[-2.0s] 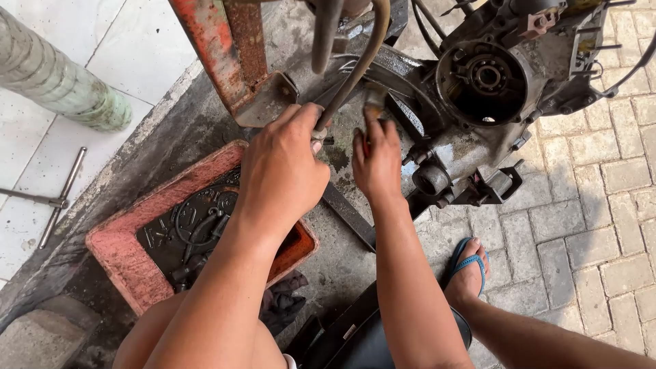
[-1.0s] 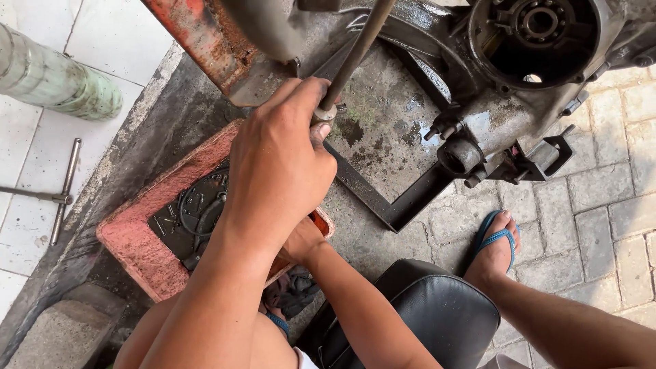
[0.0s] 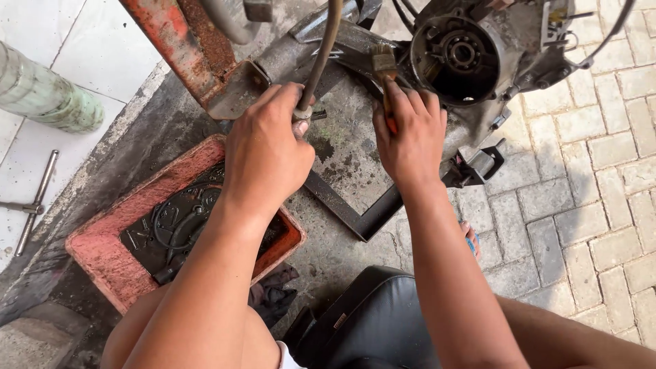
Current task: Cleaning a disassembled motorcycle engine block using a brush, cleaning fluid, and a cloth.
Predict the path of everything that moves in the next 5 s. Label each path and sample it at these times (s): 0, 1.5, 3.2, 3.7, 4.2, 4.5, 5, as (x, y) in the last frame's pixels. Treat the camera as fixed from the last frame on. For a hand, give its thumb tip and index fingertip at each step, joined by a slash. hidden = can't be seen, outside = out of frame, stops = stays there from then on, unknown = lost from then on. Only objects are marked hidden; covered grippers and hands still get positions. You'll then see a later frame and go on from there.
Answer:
orange-handled paintbrush: (387, 87) (419, 136) (469, 156) (455, 163) (425, 179) (411, 178) (434, 178)
curved brown hose with nozzle: (330, 36) (334, 30) (316, 63) (312, 83) (308, 101) (306, 112) (311, 79)
right hand: (376, 104)/(387, 79) (412, 136)/(422, 123) (468, 160)/(466, 149) (461, 162)/(451, 154) (424, 197)/(422, 173) (407, 195)/(403, 172) (427, 190)/(427, 172)

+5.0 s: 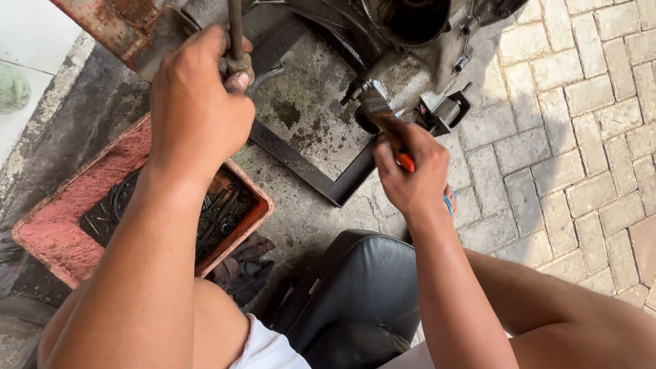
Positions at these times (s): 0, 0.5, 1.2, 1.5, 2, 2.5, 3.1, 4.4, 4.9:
orange-handled paintbrush: (387, 127) (415, 107) (414, 98) (455, 86) outside outside outside (497, 7) (503, 31)
curved brown hose with nozzle: (235, 18) outside outside outside outside outside outside stops
left hand: (221, 82)/(243, 60) (226, 83)/(245, 61) (241, 86)/(246, 65) (238, 88)/(244, 67) (228, 95)/(242, 64) (237, 90)/(248, 64) (291, 117)/(282, 99) (348, 113)/(344, 112) (329, 146)/(340, 120)
right hand: (381, 141)/(380, 121) (410, 114)/(415, 95) (414, 105)/(416, 88) (455, 98)/(454, 77) outside outside (503, 8)/outside (488, 28)/(490, 9) (492, 51)/(496, 27)

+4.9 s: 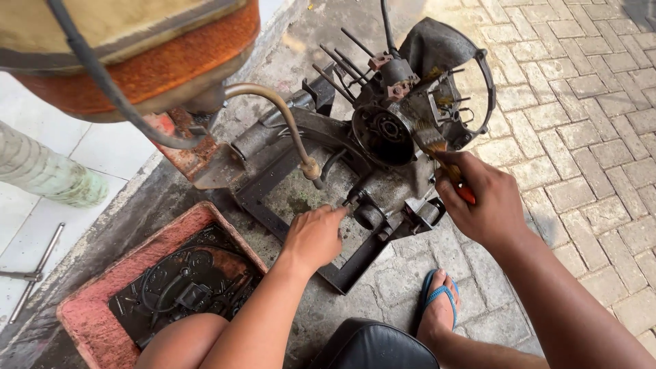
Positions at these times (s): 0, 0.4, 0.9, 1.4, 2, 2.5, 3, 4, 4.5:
orange-handled paintbrush: (446, 164) (324, 247) (289, 263) (261, 276) (452, 171) (432, 144) (427, 137) (445, 141) (479, 204)
left hand: (333, 237)/(343, 216) (257, 270)/(268, 274) (224, 247)/(233, 210) (246, 219)/(254, 201) (330, 234)/(342, 207) (333, 244)/(357, 205) (331, 240)/(357, 201) (322, 245)/(356, 202) (338, 250)/(357, 204)
right hand: (441, 176)/(441, 161) (321, 259)/(327, 257) (212, 312)/(213, 308) (264, 278)/(259, 274) (457, 171)/(449, 168) (431, 155)/(430, 141) (410, 161)/(418, 139) (451, 139)/(442, 141) (464, 177)/(459, 180)

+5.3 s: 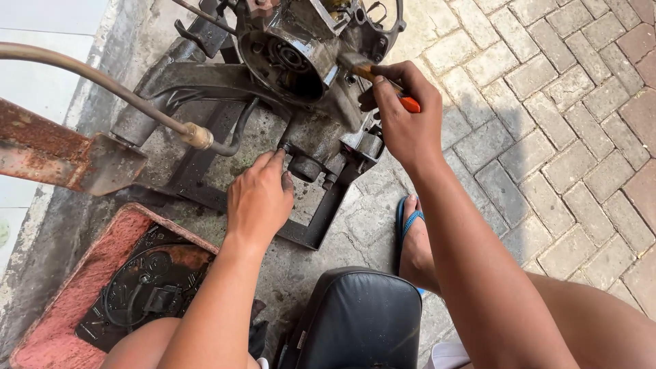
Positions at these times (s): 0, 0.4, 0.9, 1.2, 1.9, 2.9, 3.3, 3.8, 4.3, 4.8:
orange-handled paintbrush: (374, 78) (372, 78) (368, 84) (377, 76) (369, 85) (365, 100) (371, 112) (364, 102) (373, 124) (367, 136)
left hand: (286, 184)/(279, 151) (277, 174)/(279, 156) (281, 183)/(280, 157) (283, 186)/(281, 157) (283, 195)/(279, 157) (279, 201)/(278, 156) (277, 206)/(277, 157) stops
right hand: (378, 77)/(373, 77) (373, 85)/(368, 72) (372, 101)/(361, 80) (381, 101)/(374, 79) (368, 109)/(365, 88) (370, 114)/(361, 99) (377, 107)/(362, 105) (366, 112)/(365, 89) (376, 133)/(372, 117) (368, 142)/(366, 127)

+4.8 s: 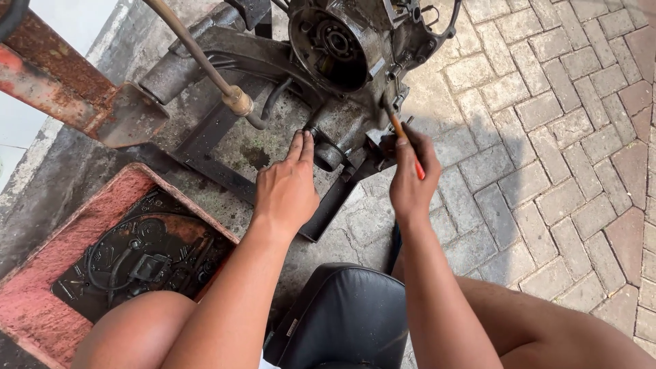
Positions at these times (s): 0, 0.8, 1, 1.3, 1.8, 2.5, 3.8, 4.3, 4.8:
orange-handled paintbrush: (400, 133) (351, 137) (340, 162) (350, 175) (344, 164) (375, 175) (365, 199) (363, 195) (398, 158)
left hand: (298, 189)/(306, 138) (291, 190)/(303, 137) (289, 193)/(301, 143) (276, 198)/(279, 174) (276, 202)/(279, 189) (264, 206)/(270, 190) (268, 210)/(273, 194) stops
right hand: (400, 139)/(400, 124) (345, 151)/(346, 133) (338, 173)/(337, 155) (350, 185)/(351, 167) (343, 173)/(344, 156) (372, 190)/(372, 177) (367, 212)/(364, 197) (370, 204)/(372, 190) (392, 163)/(391, 147)

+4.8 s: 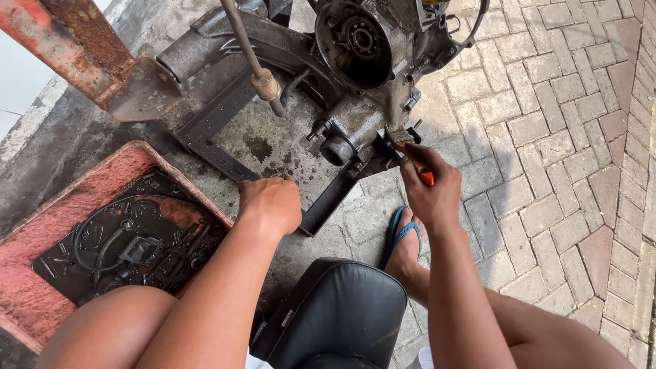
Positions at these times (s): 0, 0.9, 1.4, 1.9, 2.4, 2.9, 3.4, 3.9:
orange-handled paintbrush: (412, 159) (436, 109) (438, 103) (447, 85) (442, 85) (448, 79) (464, 82) (451, 88)
right hand: (405, 162)/(406, 147) (431, 116)/(438, 100) (444, 104)/(445, 98) (456, 82)/(448, 75) (455, 79)/(443, 74) (461, 75)/(449, 71) (478, 75)/(465, 71) (465, 77)/(447, 80)

